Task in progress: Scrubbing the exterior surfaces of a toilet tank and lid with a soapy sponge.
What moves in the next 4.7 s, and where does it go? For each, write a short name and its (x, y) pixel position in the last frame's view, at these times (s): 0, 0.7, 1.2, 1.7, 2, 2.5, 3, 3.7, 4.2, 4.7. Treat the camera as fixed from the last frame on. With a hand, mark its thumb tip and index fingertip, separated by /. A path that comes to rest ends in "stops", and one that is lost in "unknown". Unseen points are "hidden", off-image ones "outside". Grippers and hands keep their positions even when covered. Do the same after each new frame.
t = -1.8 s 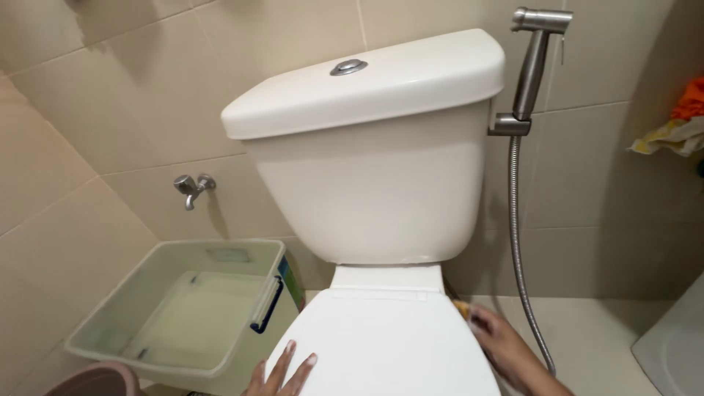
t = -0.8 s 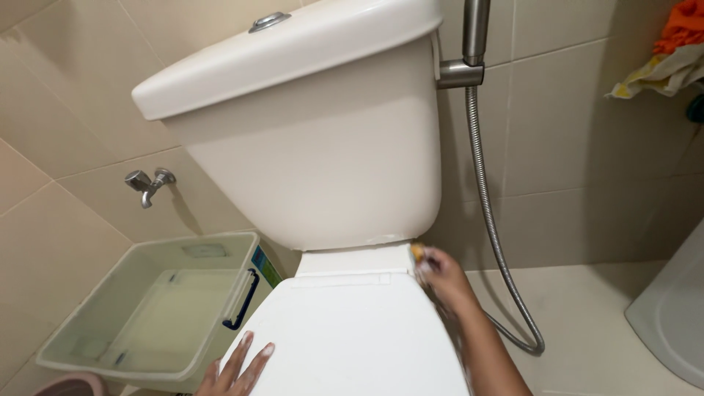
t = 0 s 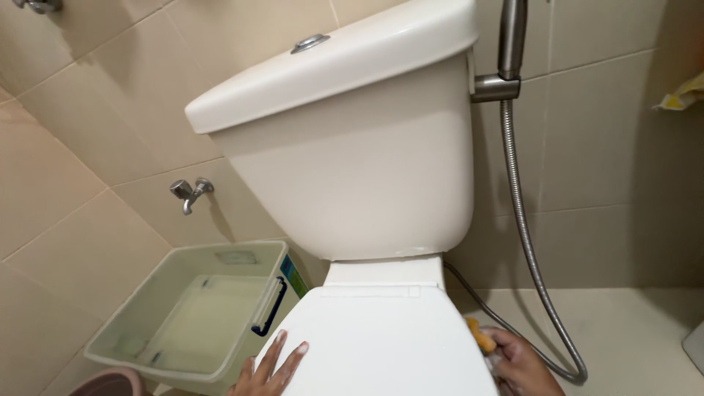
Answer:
orange and green sponge: (481, 338) (454, 287) (470, 321) (475, 324) (458, 249) (451, 263) (466, 304) (443, 258) (453, 260) (457, 268)
left hand: (288, 377)/(302, 344) (300, 378)/(296, 336) (278, 360)/(295, 340) (282, 357)/(296, 340) (316, 388)/(314, 337) (316, 388)/(312, 334) (316, 385)/(314, 331) (318, 384)/(318, 328) (323, 384)/(322, 328) (323, 391)/(321, 332)
right hand: (483, 350)/(471, 329) (459, 306)/(455, 285) (478, 341)/(469, 314) (477, 340)/(465, 314) (452, 256)/(456, 246) (454, 281)/(455, 259) (468, 319)/(462, 295) (446, 265)/(446, 255) (451, 276)/(451, 258) (462, 285)/(458, 265)

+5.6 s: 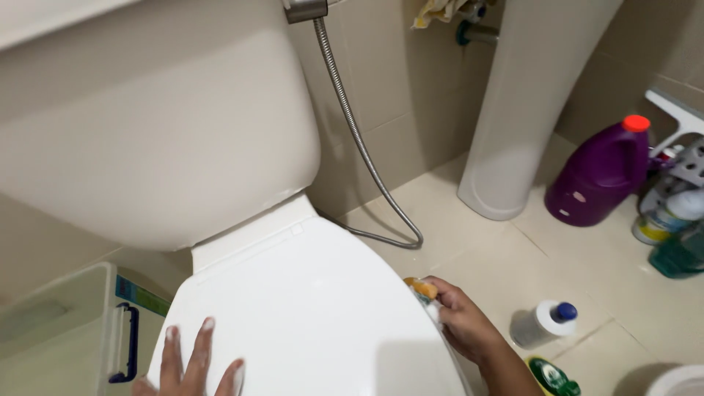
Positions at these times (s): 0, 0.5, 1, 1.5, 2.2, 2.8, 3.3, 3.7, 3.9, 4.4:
orange and green sponge: (421, 291) (430, 309) (416, 383) (256, 392) (219, 371) (184, 365) (240, 336) (327, 392) (298, 326) (365, 355)
left hand: (234, 372)/(205, 331) (246, 387)/(224, 339) outside outside/(196, 364) outside/(215, 374) outside/(214, 376) outside/(192, 387) outside/(188, 385) outside/(191, 386) outside/(191, 382)
right hand: (423, 313)/(409, 290) (436, 334)/(425, 307) outside/(423, 377) outside/(253, 364) (218, 387)/(210, 342) (187, 388)/(179, 341) (242, 357)/(243, 310) outside/(319, 358) (299, 350)/(300, 304) (364, 376)/(374, 337)

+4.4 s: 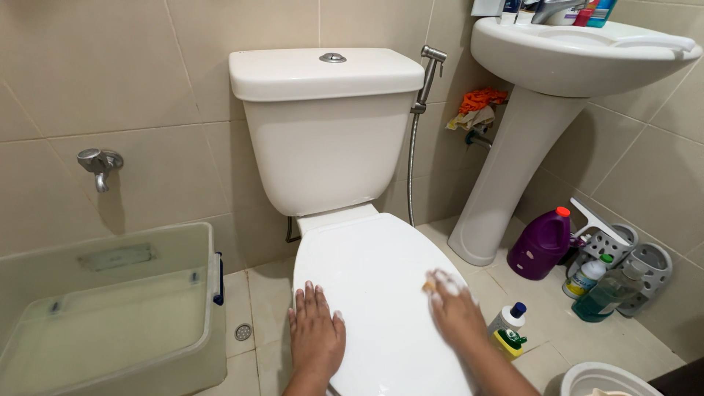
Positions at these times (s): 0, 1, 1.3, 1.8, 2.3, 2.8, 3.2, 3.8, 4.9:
orange and green sponge: (430, 286) (368, 283) (429, 342) (364, 354) (368, 288) (429, 244) (307, 245) (375, 333) (411, 305)
yellow cleaner bottle with green cap: (507, 345) (507, 345) (507, 345) (507, 345) (507, 345) (507, 345) (507, 345) (507, 345) (497, 366)
left hand: (336, 311)/(315, 289) (331, 315)/(318, 291) (333, 331)/(320, 302) (336, 336)/(325, 306) (335, 327)/(319, 301) (329, 313)/(315, 291) (321, 312)/(305, 292) (354, 340)/(337, 310) (408, 293)/(390, 272)
right hand: (433, 293)/(434, 279) (372, 296)/(371, 271) (431, 353)/(420, 320) (368, 371)/(360, 329) (371, 298)/(373, 277) (431, 252)/(436, 234) (314, 247)/(310, 235) (381, 346)/(366, 315) (490, 349)/(501, 343)

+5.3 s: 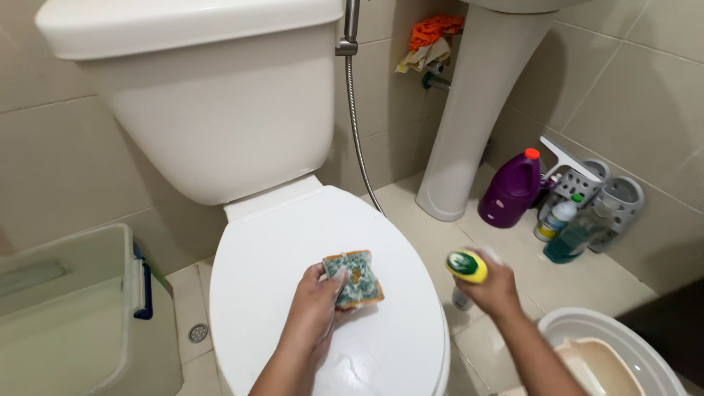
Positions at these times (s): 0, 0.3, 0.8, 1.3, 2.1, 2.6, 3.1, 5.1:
orange and green sponge: (353, 279) (369, 267) (349, 252) (338, 253) (340, 255) (332, 248) (329, 241) (323, 256)
yellow cleaner bottle with green cap: (470, 273) (507, 189) (435, 115) (425, 208) (472, 324) (468, 344) (436, 309) (446, 274)
peach plastic water dipper: (594, 370) (594, 370) (594, 370) (594, 370) (594, 370) (594, 370) (594, 370) (622, 379)
left hand: (343, 267)/(339, 266) (360, 270)/(355, 250) (338, 255)/(328, 232) (347, 247)/(330, 236) (341, 251)/(339, 258) (335, 246)/(331, 248) (329, 238)/(327, 241) (323, 255)/(323, 253)
right hand: (453, 278)/(464, 250) (464, 237)/(439, 208) (392, 192)/(353, 182) (408, 227)/(406, 177) (469, 317)/(490, 302) (539, 382)/outside (446, 323)/(472, 295) (554, 378)/(565, 383)

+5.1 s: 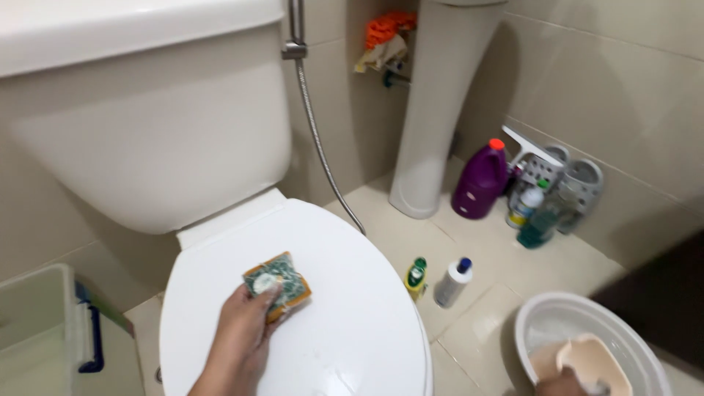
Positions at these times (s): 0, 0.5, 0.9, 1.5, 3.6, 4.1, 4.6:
orange and green sponge: (277, 286) (266, 308) (281, 260) (285, 218) (254, 119) (58, 170) (105, 193)
peach plastic water dipper: (588, 366) (591, 353) (529, 212) (276, 141) hidden hidden hidden
left hand: (277, 285)/(278, 282) (261, 307)/(260, 298) (278, 262)/(276, 255) (271, 198)/(274, 199) (252, 279)/(237, 256) unknown
right hand: (528, 371)/(539, 374) (572, 365)/(566, 363) (577, 284)/(574, 269) (366, 218)/(377, 180) (234, 122)/(253, 117) (91, 181)/(64, 168) (135, 215)/(99, 212)

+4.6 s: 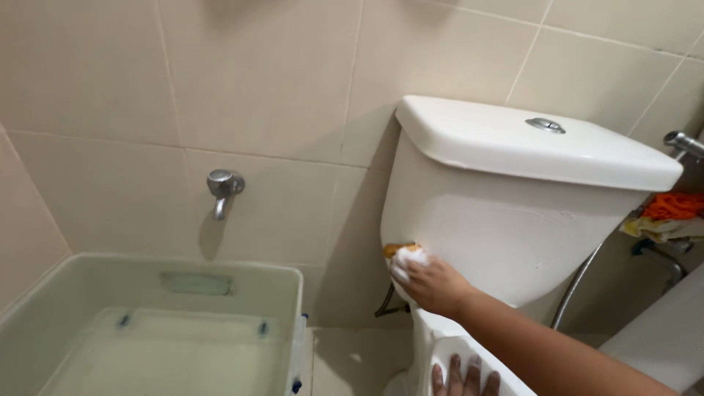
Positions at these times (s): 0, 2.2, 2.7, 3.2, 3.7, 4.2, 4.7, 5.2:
orange and green sponge: (403, 254) (385, 249) (404, 174) (406, 162) (385, 253) (389, 260) (392, 173) (407, 167)
right hand: (414, 283)/(391, 266) (394, 283)/(390, 257) (401, 211)/(398, 186) (402, 204)/(399, 180) (384, 289)/(384, 263) (394, 298)/(388, 271) (394, 218)/(389, 189) (399, 205)/(406, 190)

